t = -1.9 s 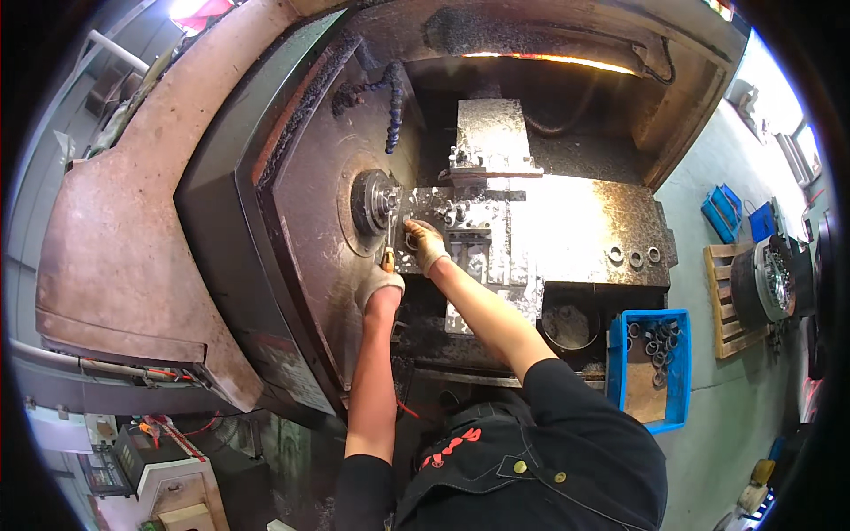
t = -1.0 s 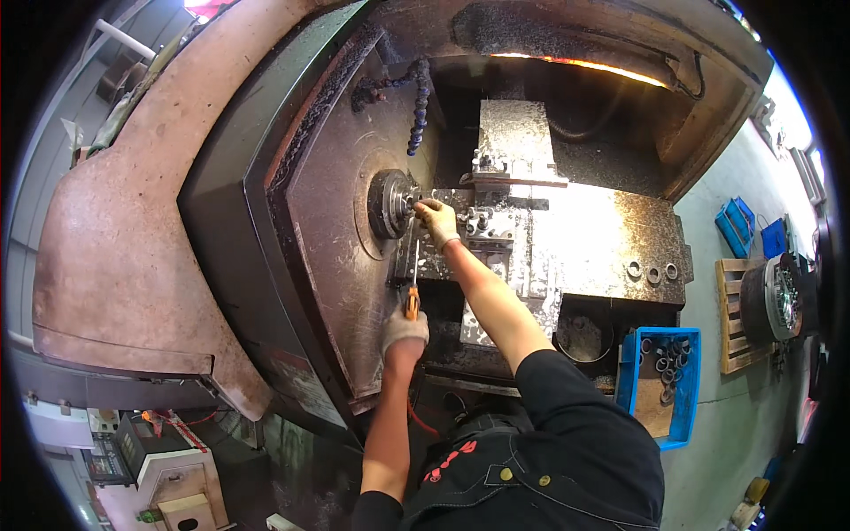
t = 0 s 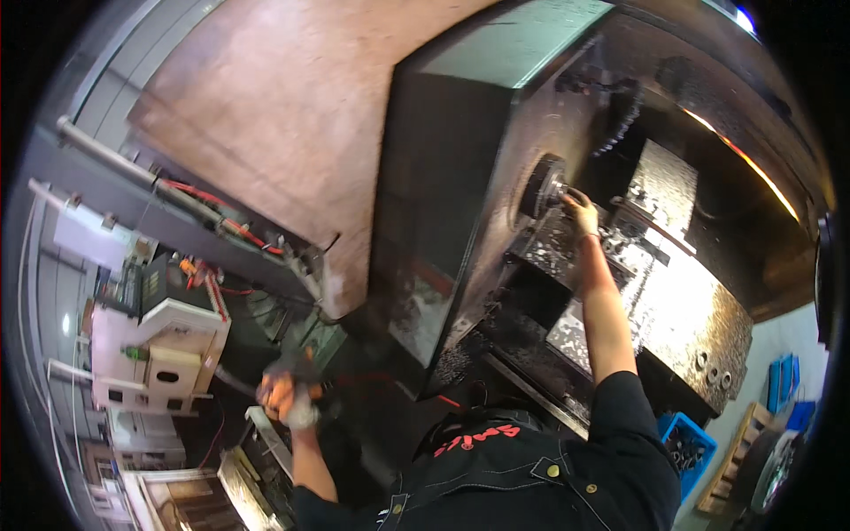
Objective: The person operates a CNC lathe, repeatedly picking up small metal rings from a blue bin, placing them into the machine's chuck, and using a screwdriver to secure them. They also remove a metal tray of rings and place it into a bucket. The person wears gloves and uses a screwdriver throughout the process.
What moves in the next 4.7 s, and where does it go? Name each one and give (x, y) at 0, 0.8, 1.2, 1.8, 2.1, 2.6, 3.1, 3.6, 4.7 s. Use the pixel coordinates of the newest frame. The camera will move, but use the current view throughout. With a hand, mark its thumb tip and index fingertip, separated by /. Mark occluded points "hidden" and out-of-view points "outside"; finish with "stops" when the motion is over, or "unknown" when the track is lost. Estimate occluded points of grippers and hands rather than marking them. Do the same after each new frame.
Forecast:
orange-handled screwdriver: (274, 389) (284, 295) (281, 280) (315, 275) (333, 270) (434, 425) (517, 510) outside (355, 510)
dark sliding lathe door with orange grid window: (432, 212) (432, 212) (432, 212) (441, 230) (421, 267) (539, 427) (569, 497) stops
small metal ring: hidden hidden hidden hidden hidden hidden outside outside (292, 502)
left hand: (305, 393)/(296, 379) (297, 311)/(288, 290) (298, 295)/(290, 279) (315, 299)/(305, 273) (329, 302)/(319, 270) (438, 446)/(449, 440) (497, 501)/(514, 505) outside (361, 499)/(364, 505)
right hand: (563, 195)/(566, 189) (559, 198)/(564, 192) (562, 204)/(563, 195) (412, 397)/(414, 370) (418, 390)/(426, 365) (503, 460)/(514, 437) outside outside (286, 500)/(294, 502)

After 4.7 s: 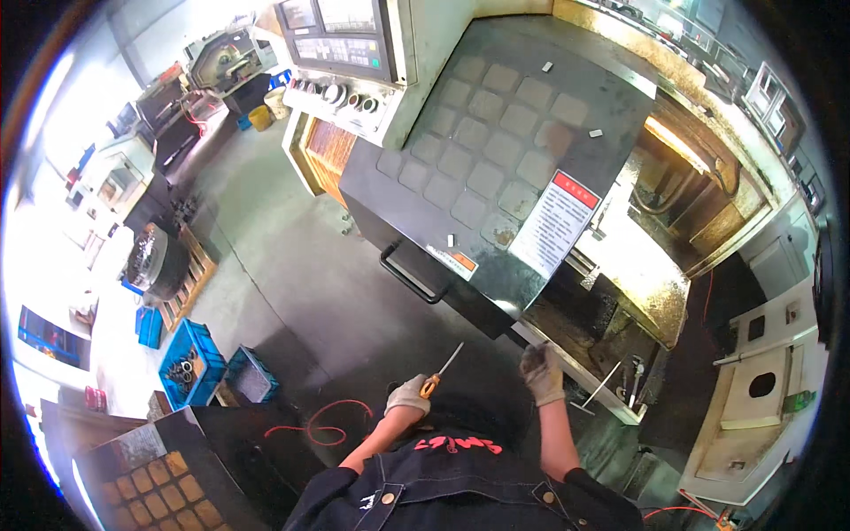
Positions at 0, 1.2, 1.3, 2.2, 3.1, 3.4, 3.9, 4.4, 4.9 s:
orange-handled screwdriver: (440, 373) (390, 314) (409, 308) (509, 205) (496, 202) (505, 190) (513, 171) (513, 172) (504, 191)
gray sliding lathe door with gray grid window: (494, 166) (451, 128) (442, 118) (466, 71) stops
small metal ring: (535, 356) (468, 204) (472, 208) (567, 215) (557, 155) (555, 161) (557, 155) (560, 149) (564, 147)
left hand: (425, 397)/(427, 383) (384, 324)/(393, 314) (397, 319)/(406, 309) (498, 222)/(495, 214) (486, 215)/(481, 211) (500, 201)/(493, 200) (500, 181)/(495, 177) (501, 182)/(496, 177) (500, 206)/(488, 198)
right hand: (553, 346)/(542, 347) (466, 244)/(457, 236) (470, 241)/(456, 240) (528, 253)/(524, 248) (539, 161)/(540, 168) (537, 170)/(534, 172) (535, 168)/(534, 168) (530, 164)/(533, 164) (534, 163)/(545, 159)

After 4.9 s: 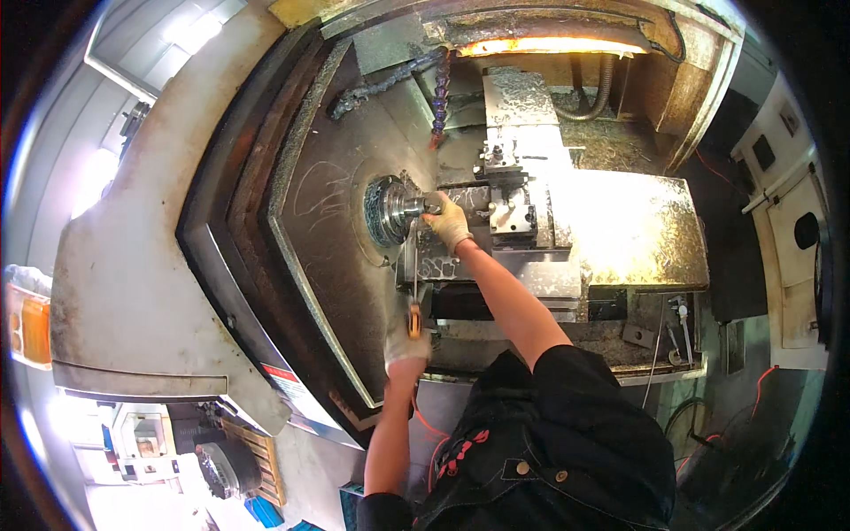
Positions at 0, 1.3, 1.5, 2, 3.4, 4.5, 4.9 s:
orange-handled screwdriver: (416, 301) (253, 425) (251, 427) (260, 416) hidden outside outside
gray sliding lathe door with gray grid window: (235, 300) (235, 300) (235, 300) (257, 378) (396, 445) stops
small metal ring: (432, 203) (415, 214) (408, 223) (389, 264) hidden hidden hidden
small metal ring: hidden hidden hidden hidden hidden (426, 501) outside
left hand: (425, 327)/(408, 321) (262, 442)/(249, 424) (265, 441)/(246, 424) (272, 436)/(256, 415) outside/(632, 512) outside outside
right hand: (422, 214)/(430, 195) (424, 212)/(433, 194) (419, 230)/(431, 208) (373, 442)/(372, 415) (566, 437)/(560, 428) (425, 478)/(425, 480) outside

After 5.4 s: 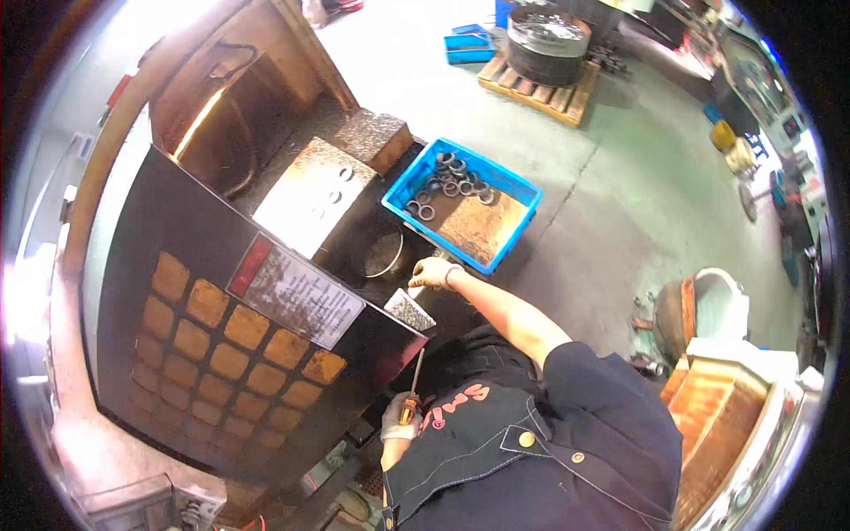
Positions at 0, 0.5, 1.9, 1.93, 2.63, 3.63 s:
orange-handled screwdriver: (413, 392) (432, 382) (474, 393) (476, 394) (408, 425) (391, 466)
small metal ring: (426, 212) (430, 210) (505, 289) (514, 291) hidden hidden
left hand: (418, 411)/(412, 393) (442, 399)/(434, 386) (469, 414)/(467, 403) (468, 418)/(466, 407) (421, 440)/(412, 430) (405, 469)/(396, 468)
right hand: (414, 283)/(420, 275) (433, 220)/(428, 214) (522, 271)/(509, 278) (524, 278)/(511, 284) (453, 244)/(441, 254) (455, 242)/(434, 238)

